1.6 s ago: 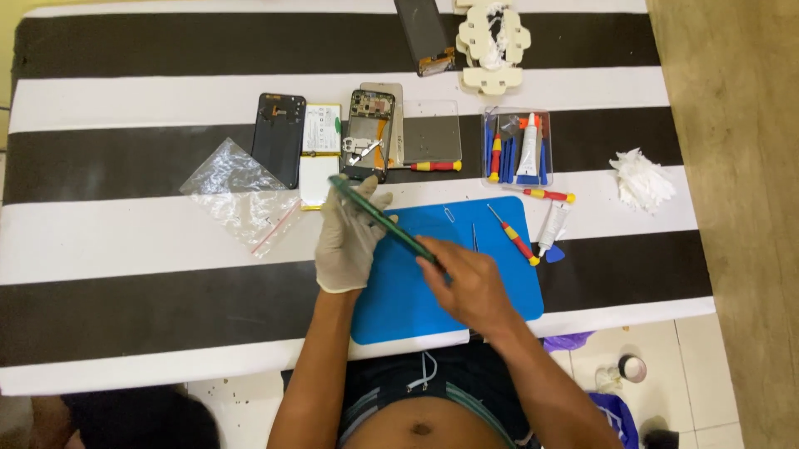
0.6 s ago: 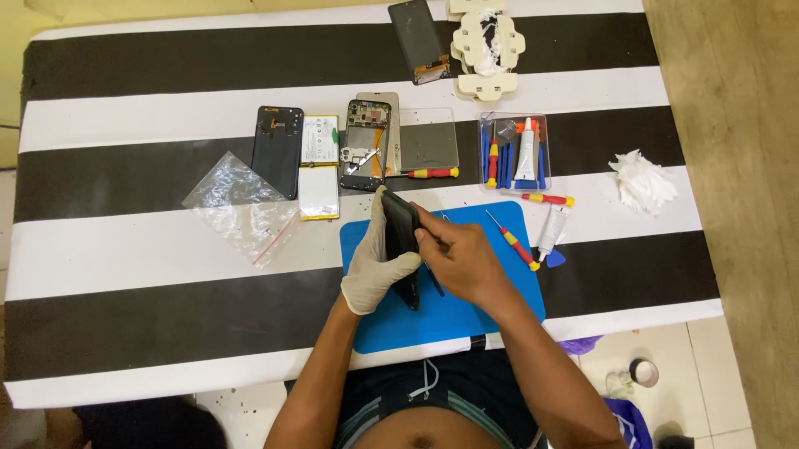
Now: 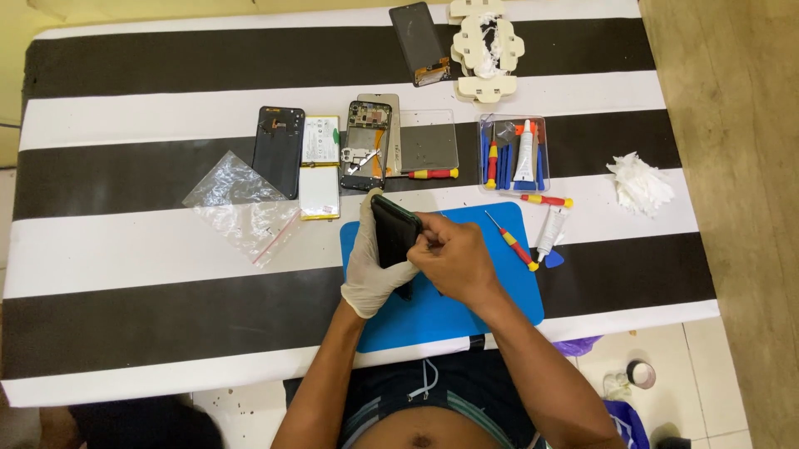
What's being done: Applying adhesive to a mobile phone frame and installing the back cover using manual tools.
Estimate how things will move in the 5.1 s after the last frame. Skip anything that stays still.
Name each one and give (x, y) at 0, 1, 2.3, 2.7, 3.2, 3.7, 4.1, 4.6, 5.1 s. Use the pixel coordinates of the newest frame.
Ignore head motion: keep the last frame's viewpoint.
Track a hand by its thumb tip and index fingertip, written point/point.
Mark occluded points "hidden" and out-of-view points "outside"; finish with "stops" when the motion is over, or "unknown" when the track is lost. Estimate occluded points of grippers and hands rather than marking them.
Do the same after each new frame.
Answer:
green smartphone: (395, 237) (385, 249) (366, 236) (366, 230) (363, 241) (367, 244) (370, 241) (377, 240) (378, 242)
black-handled metal pry tool: (441, 292) (441, 292) (438, 261) (416, 250) (422, 253) (417, 251) (414, 244) (417, 236) (410, 234)
left hand: (431, 260)/(373, 189) (392, 270)/(392, 204) (382, 234)/(332, 197) (381, 229)/(323, 185) (405, 259)/(341, 195) (385, 252)/(347, 199) (376, 245)/(354, 197) (375, 242)/(366, 194) (382, 242)/(366, 193)
right hand: (419, 236)/(405, 216) (424, 266)/(398, 243) (436, 266)/(439, 263) (416, 251)/(404, 247) (419, 249)/(410, 254) (423, 254)/(412, 252) (421, 249)/(410, 250) (419, 241)/(404, 243) (410, 234)/(398, 238)

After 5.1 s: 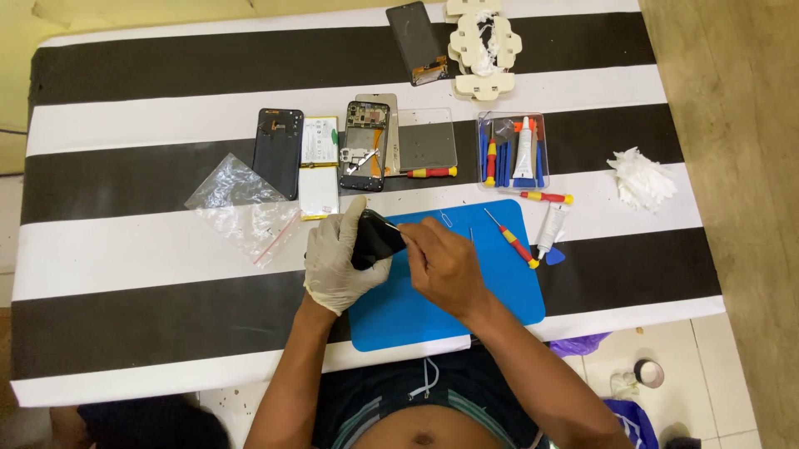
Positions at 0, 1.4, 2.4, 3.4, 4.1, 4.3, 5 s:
green phone back cover: hidden hidden (387, 242) (409, 277) (416, 278) (417, 272) (370, 229)
black-handled metal pry tool: (402, 229) (398, 293) stops
left hand: (380, 240)/(363, 191) (405, 260)/(369, 192) (381, 224)/(392, 201) (341, 240)/(344, 215) (336, 222)/(348, 204) (366, 223)/(380, 209) (347, 196)/(374, 193)
right hand: (407, 232)/(395, 235) (430, 243)/(427, 211) (371, 200)/(376, 176) (360, 233)/(356, 233) (364, 225)/(370, 224) (370, 213)/(363, 208) (364, 258)/(363, 199)

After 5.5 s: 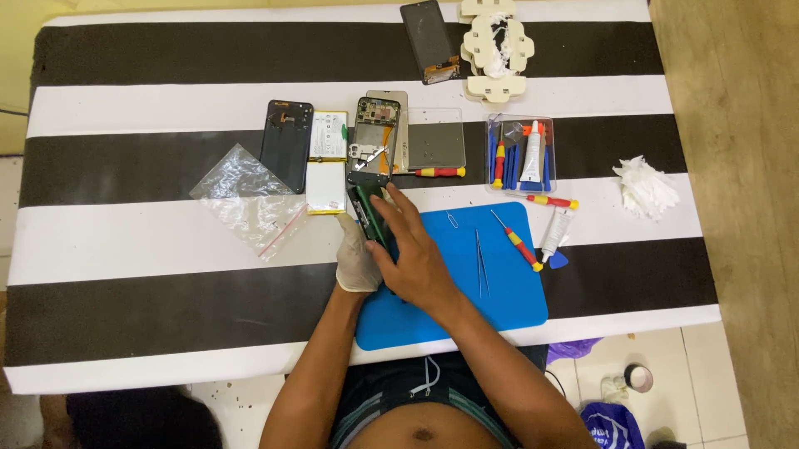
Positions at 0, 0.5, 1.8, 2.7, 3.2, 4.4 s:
green phone back cover: (376, 224) (385, 210) (366, 213) (360, 216) (381, 203) (374, 208)
left hand: (332, 202)/(384, 193) (326, 206)/(376, 191) (352, 197)/(372, 193) (337, 214)/(361, 202) (346, 205)/(374, 189) (341, 213)/(372, 194)
right hand: (372, 242)/(370, 198) (381, 229)/(372, 225) (362, 245)/(359, 233) (366, 247)/(359, 206) (387, 236)/(369, 212) (370, 233)/(358, 235)

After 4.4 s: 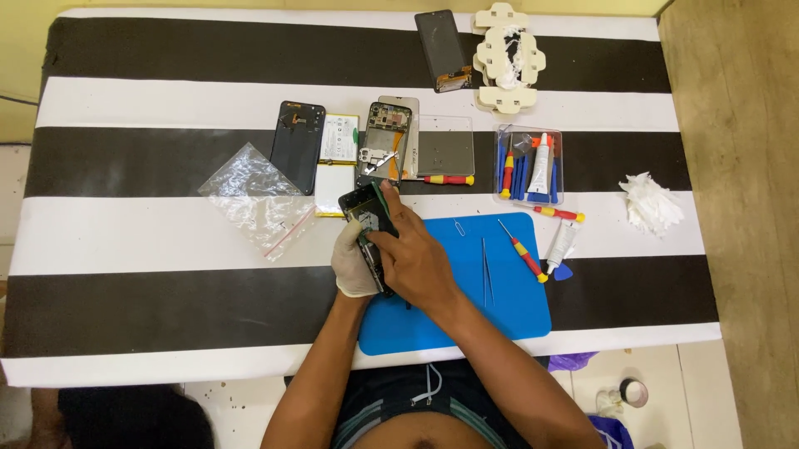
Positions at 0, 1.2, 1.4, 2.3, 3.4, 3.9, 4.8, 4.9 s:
green smartphone: (371, 237) (364, 232) (365, 229) (369, 240) (366, 234) (358, 223) stops
green phone back cover: (386, 212) (366, 223) (363, 223) (379, 225) (373, 207) (359, 212) stops
left hand: (350, 215)/(381, 198) (352, 206)/(370, 197) (346, 206)/(368, 195) (368, 221)/(370, 189) (347, 213)/(371, 194) (340, 208)/(362, 189) (331, 225)/(351, 208) (330, 218)/(353, 200)
right hand: (380, 236)/(369, 238) (367, 262)/(357, 228) (366, 262)/(355, 228) (379, 250)/(381, 210) (373, 231)/(369, 228) (368, 257)/(358, 236) (366, 261)/(360, 244) (364, 262)/(358, 247)

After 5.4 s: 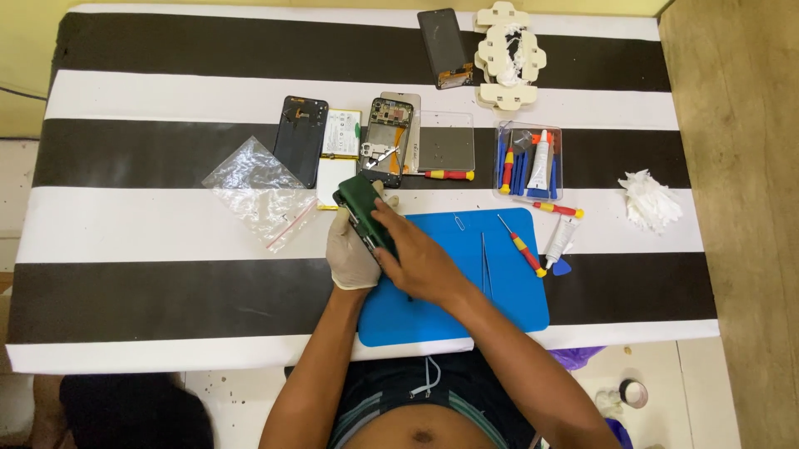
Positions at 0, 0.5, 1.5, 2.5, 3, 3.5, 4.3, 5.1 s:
green phone back cover: (367, 217) (366, 203) (364, 203) (374, 210) (380, 210) (387, 229) (390, 225) (387, 211)
white adhesive tube with red and black label: (561, 238) (561, 238) (561, 238) (561, 238) (561, 238) (565, 228) (435, 219) (408, 223)
left hand: (342, 206)/(365, 190) (338, 197)/(370, 181) (337, 204)/(361, 181) (342, 198)/(367, 182) (371, 210)/(376, 206) (389, 225)/(383, 195) (391, 220)/(382, 196) (362, 206)/(375, 193)
right hand: (377, 250)/(372, 211) (364, 246)/(353, 229) (365, 245)/(363, 224) (366, 250)/(364, 223) (379, 243)/(370, 231) (541, 223)/(573, 226) (431, 230)/(441, 203) (406, 232)/(417, 209)

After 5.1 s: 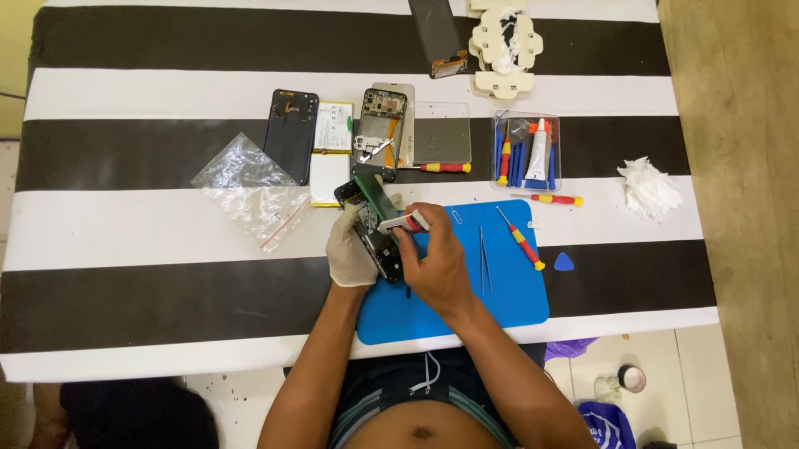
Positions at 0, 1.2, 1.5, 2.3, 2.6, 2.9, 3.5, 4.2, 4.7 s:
green phone back cover: (382, 207) (415, 190) (409, 185) (407, 184) (407, 185) (406, 186) (405, 183) (417, 204) (422, 203)
white adhesive tube with red and black label: (403, 222) (382, 209) (392, 206) (396, 205) (399, 208) (402, 210) (399, 201) (435, 203) (562, 223)
left hand: (356, 202)/(369, 188) (334, 204)/(359, 188) (336, 210)/(347, 191) (329, 214)/(351, 194) (323, 213)/(354, 194) (328, 214)/(354, 193) (330, 215)/(350, 194) (326, 217)/(352, 202) (325, 214)/(353, 201)
right hand: (402, 229)/(413, 205) (386, 214)/(388, 190) (391, 213)/(398, 189) (390, 213)/(399, 192) (392, 212)/(402, 195) (392, 213)/(402, 197) (392, 206)/(400, 192) (439, 204)/(459, 179) (567, 210)/(589, 206)

